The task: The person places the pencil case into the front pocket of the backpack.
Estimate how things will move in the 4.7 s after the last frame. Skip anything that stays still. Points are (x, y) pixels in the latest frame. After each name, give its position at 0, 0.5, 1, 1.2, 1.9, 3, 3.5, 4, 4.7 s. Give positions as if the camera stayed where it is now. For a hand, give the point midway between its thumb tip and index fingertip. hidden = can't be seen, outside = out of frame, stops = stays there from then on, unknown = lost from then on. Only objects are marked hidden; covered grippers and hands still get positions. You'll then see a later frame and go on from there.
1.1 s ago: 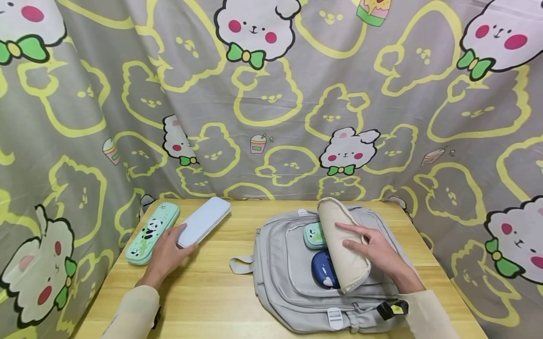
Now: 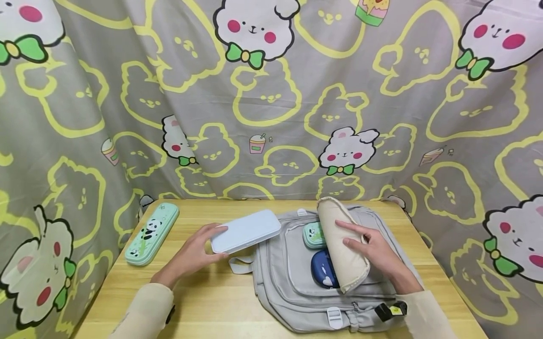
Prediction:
pale blue pencil case: (245, 232) (268, 243) (290, 256) (299, 259) (317, 258) (317, 259) (317, 259) (319, 259) (322, 258)
left hand: (226, 243) (248, 252) (269, 262) (276, 266) (307, 266) (300, 261) (298, 260) (305, 260) (318, 259)

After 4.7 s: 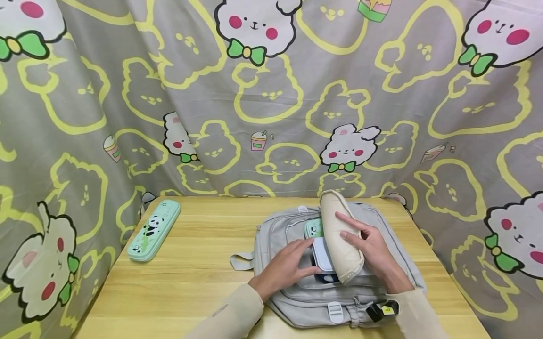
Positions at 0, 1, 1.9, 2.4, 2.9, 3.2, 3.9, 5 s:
green panda pencil case: (154, 229) (154, 229) (154, 229) (154, 229) (154, 229) (154, 229) (158, 226) (166, 221)
left hand: (319, 255) (314, 253) (256, 237) (220, 234) (182, 231) (163, 234) (150, 238) (154, 232)

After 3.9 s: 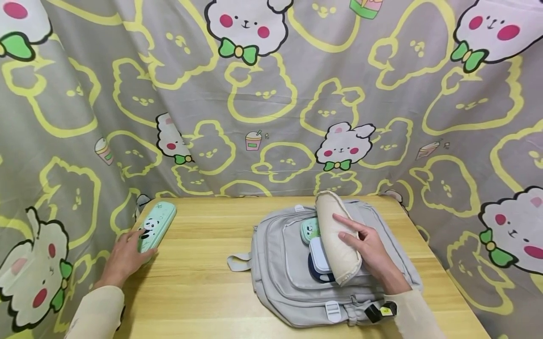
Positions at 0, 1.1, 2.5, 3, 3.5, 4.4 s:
green panda pencil case: (152, 229) (160, 223) (225, 217) (249, 220) (272, 225) (289, 224)
left hand: (145, 241) (149, 235) (211, 228) (235, 230) (257, 233) (271, 231)

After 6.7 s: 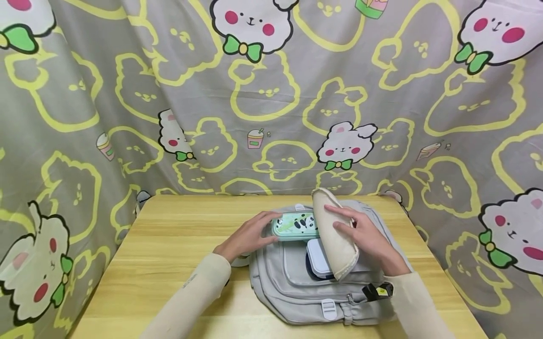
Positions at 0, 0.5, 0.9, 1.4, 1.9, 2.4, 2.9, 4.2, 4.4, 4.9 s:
left hand: (281, 228) (277, 227) (275, 229) (277, 229) (283, 228) (292, 228) (302, 225) (282, 223) (277, 223) (270, 224)
right hand: (331, 216) (326, 215) (329, 215) (330, 215) (328, 214) (328, 214) (326, 214) (319, 210) (305, 223) (288, 238)

